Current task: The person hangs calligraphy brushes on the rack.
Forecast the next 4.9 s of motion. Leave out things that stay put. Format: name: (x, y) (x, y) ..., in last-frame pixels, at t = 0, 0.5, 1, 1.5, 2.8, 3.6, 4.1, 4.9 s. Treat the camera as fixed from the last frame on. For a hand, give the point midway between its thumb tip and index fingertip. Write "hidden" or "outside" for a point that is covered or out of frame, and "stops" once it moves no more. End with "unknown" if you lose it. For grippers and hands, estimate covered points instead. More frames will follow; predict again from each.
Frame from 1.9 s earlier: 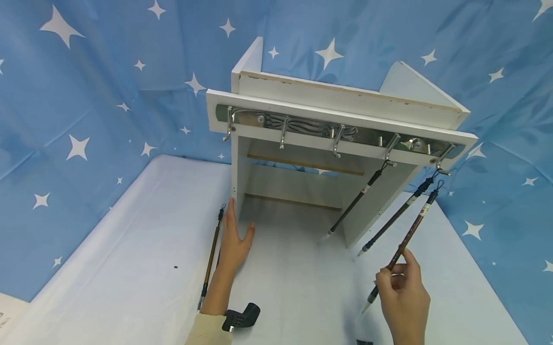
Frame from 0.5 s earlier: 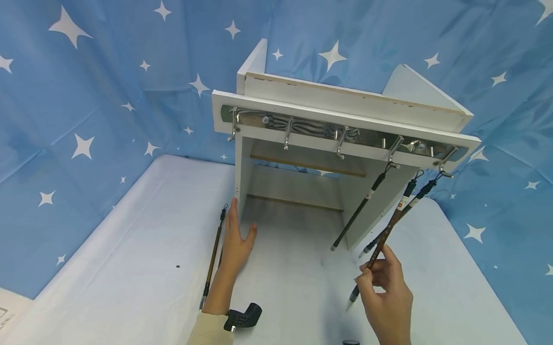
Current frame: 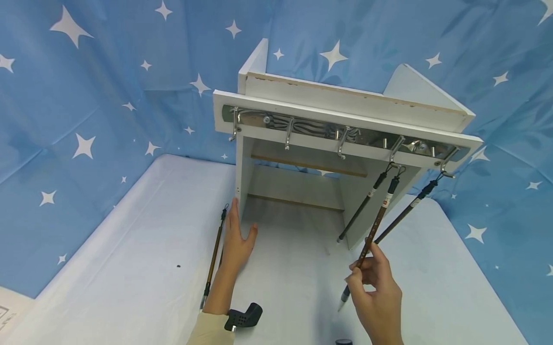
brown calligraphy brush with white label: (370, 239) (359, 239) (348, 234) (336, 232) (329, 233) stops
right hand: (369, 258) (360, 254) (347, 250) (338, 249) (332, 249) stops

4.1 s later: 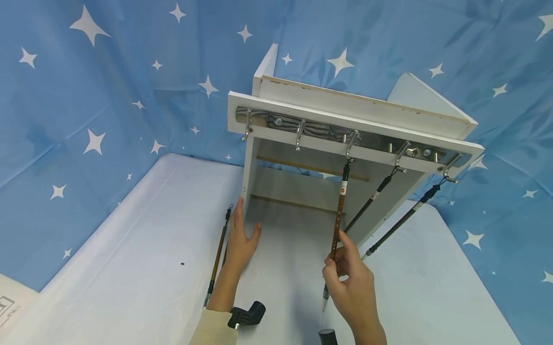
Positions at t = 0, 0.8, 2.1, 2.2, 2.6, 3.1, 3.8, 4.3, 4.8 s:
brown calligraphy brush with white label: (335, 235) (333, 235) (336, 235) (338, 235) (339, 234) (336, 231) (328, 216) (328, 217) (328, 201)
right hand: (338, 247) (338, 245) (340, 246) (341, 246) (342, 246) (337, 245) (320, 237) (319, 240) (420, 230)

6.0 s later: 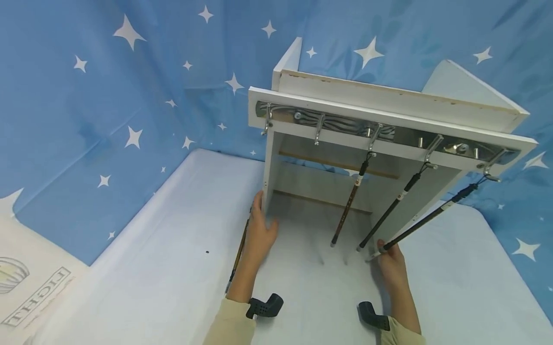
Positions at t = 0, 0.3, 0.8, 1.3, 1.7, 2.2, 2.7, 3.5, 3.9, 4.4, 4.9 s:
golden-brown calligraphy brush: (239, 252) (239, 252) (243, 241) (242, 241) (242, 242) (228, 240) (225, 244) (228, 240) (230, 238) (232, 224) (236, 204)
left hand: (271, 204) (258, 209) (250, 239) (249, 241) (247, 238) (240, 225) (242, 242) (235, 234) (237, 225) (238, 207) (243, 193)

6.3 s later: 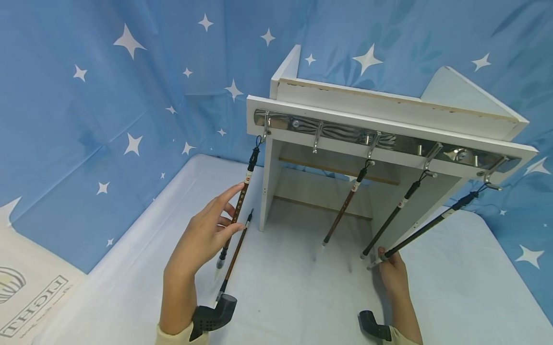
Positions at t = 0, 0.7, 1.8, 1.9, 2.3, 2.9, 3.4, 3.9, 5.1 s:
golden-brown calligraphy brush: (238, 208) (238, 209) (237, 208) (237, 207) (241, 207) (251, 201) (253, 197) (264, 192) (264, 192)
left hand: (245, 209) (247, 209) (246, 206) (247, 206) (249, 204) (256, 199) (258, 200) (254, 215) (241, 232)

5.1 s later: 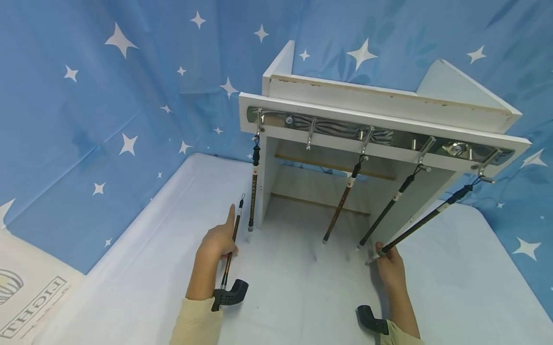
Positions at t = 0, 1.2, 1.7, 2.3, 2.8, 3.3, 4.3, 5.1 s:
reddish-brown calligraphy brush: (232, 246) (229, 221) (229, 208) (246, 206) (272, 208) (273, 210) stops
left hand: (238, 229) (238, 204) (237, 195) (254, 201) (279, 212) (280, 213) stops

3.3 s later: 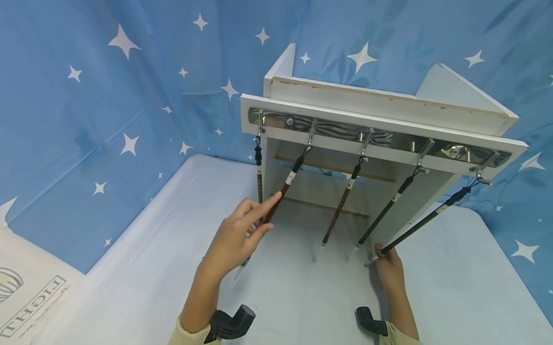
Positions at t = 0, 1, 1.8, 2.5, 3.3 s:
reddish-brown calligraphy brush: (273, 210) (274, 210) (276, 213) (279, 210) (289, 202)
left hand: (280, 214) (282, 213) (284, 214) (287, 211) (294, 209)

